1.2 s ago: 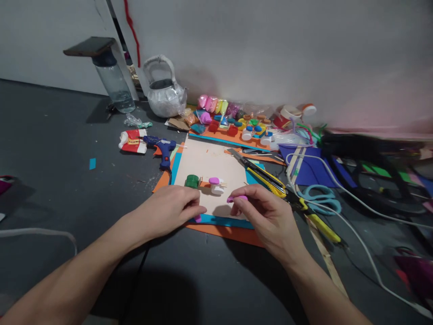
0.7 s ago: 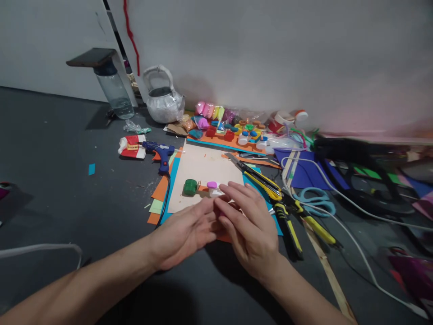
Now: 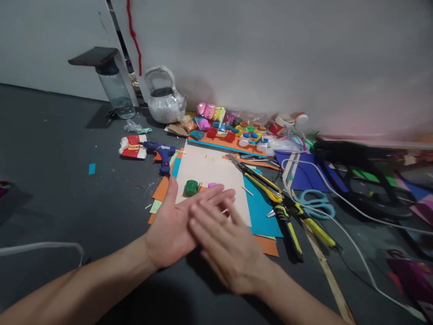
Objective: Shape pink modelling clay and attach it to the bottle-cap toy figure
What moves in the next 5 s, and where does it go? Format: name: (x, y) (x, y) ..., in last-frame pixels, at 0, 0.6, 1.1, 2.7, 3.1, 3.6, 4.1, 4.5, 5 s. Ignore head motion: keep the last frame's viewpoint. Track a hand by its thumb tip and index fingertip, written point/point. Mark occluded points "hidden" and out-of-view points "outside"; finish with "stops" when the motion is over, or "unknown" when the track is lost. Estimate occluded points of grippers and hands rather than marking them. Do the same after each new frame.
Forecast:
left hand: (179, 176)/(227, 187) (187, 182)/(234, 196) (186, 181)/(233, 190) (185, 180)/(235, 193) (196, 185)/(238, 197) (226, 213)/(233, 212) (226, 215)/(231, 215) (228, 220)/(230, 223) (228, 223)/(232, 223)
right hand: (197, 244)/(186, 214) (197, 242)/(188, 211) (199, 237)/(190, 208) (192, 253)/(187, 209) (199, 233)/(199, 193) (223, 219)/(214, 202) (220, 222)/(212, 207) (220, 223)/(213, 213) (217, 230)/(210, 214)

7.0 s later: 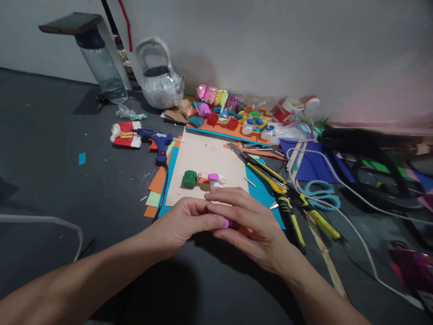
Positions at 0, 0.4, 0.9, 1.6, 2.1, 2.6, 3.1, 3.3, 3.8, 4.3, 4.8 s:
pink modelling clay piece: (226, 223) (228, 221) (230, 222) (222, 216) (222, 212) (222, 213) (225, 219) (223, 216) (222, 219) (224, 222) (229, 226)
left hand: (229, 222)/(234, 223) (233, 223)/(236, 225) (232, 222)/(232, 232) (231, 216)/(234, 219) (229, 211)/(226, 218) (232, 214)/(232, 216) (234, 219)/(239, 218) (233, 218)/(239, 219) (231, 221)/(237, 223) (233, 223)/(237, 229) (231, 226)/(245, 224)
right hand: (216, 232)/(204, 206) (219, 232)/(211, 213) (219, 233)/(213, 218) (217, 222)/(208, 193) (212, 222)/(216, 181) (219, 222)/(210, 198) (218, 222)/(211, 208) (215, 226)/(209, 206) (216, 223)/(208, 209) (214, 224)/(206, 214) (213, 225)/(200, 210)

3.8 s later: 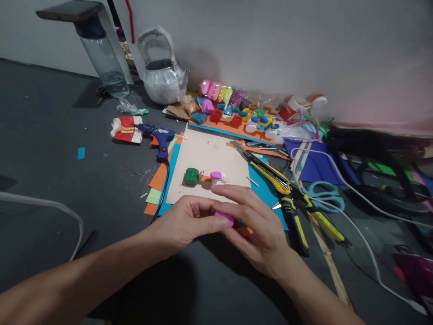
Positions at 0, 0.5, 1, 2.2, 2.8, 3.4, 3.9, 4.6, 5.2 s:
pink modelling clay piece: (225, 218) (227, 222) (233, 226) (224, 214) (229, 221) (223, 213) (227, 219) stops
left hand: (236, 221)/(242, 224) (237, 224)/(241, 230) (236, 227)/(250, 225) (236, 214)/(233, 221) (237, 222)/(243, 225) (232, 212)/(235, 213) (233, 218)/(240, 217) (233, 218)/(237, 219) (232, 217)/(234, 219)
right hand: (219, 223)/(211, 208) (217, 224)/(209, 213) (216, 225)/(203, 209) (218, 215)/(213, 188) (217, 222)/(211, 209) (219, 219)/(209, 191) (229, 220)/(206, 201) (220, 228)/(208, 204) (216, 225)/(209, 205)

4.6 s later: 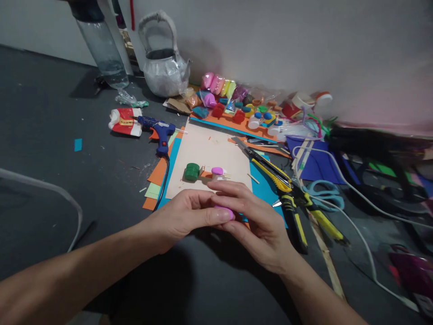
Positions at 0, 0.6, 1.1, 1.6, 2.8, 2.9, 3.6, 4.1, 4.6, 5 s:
left hand: (236, 214)/(239, 216) (234, 213)/(236, 215) (235, 218)/(243, 225) (235, 217)/(240, 218) (234, 210)/(226, 219) (232, 207)/(228, 214) (234, 212)/(233, 212) (233, 209)/(229, 215) (228, 203)/(226, 213) (230, 205)/(227, 211)
right hand: (222, 224)/(210, 200) (217, 221)/(211, 200) (216, 221)/(206, 199) (217, 221)/(205, 197) (211, 234)/(219, 172) (211, 233)/(219, 172) (210, 229)/(209, 183) (210, 226)/(210, 183) (205, 217)/(214, 174) (210, 222)/(212, 179)

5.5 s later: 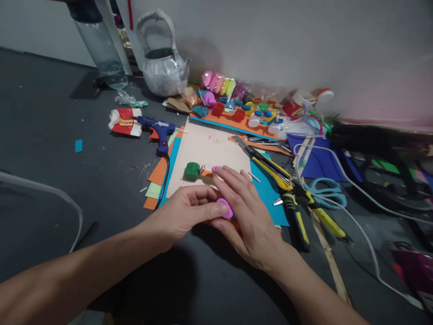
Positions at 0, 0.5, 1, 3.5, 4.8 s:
pink modelling clay piece: (225, 209) (229, 211) (239, 219) (196, 203) (196, 203)
white charging cable: (51, 189) (51, 189) (51, 189) hidden outside
left hand: (233, 206)/(228, 208) (239, 212)/(236, 212) (256, 226)/(250, 227) unknown
right hand: (211, 220)/(210, 180) (221, 212)/(213, 190) (230, 218)/(220, 195) outside outside

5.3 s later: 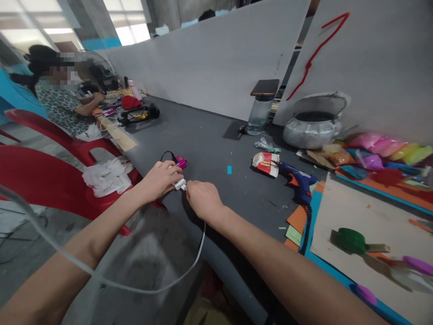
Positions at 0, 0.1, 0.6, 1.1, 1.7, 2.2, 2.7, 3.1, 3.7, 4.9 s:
pink modelling clay piece: (365, 295) (365, 295) (365, 295) outside outside outside outside outside outside outside
white charging cable: (145, 291) (143, 294) (142, 285) (153, 253) stops
left hand: (177, 184)/(184, 179) (177, 184)/(184, 179) (177, 184)/(183, 181) (161, 183)/(163, 172) outside outside outside outside outside outside
right hand: (185, 198)/(188, 189) (185, 198)/(188, 188) (185, 195)/(188, 187) (211, 178)/(214, 177) outside outside outside outside outside outside

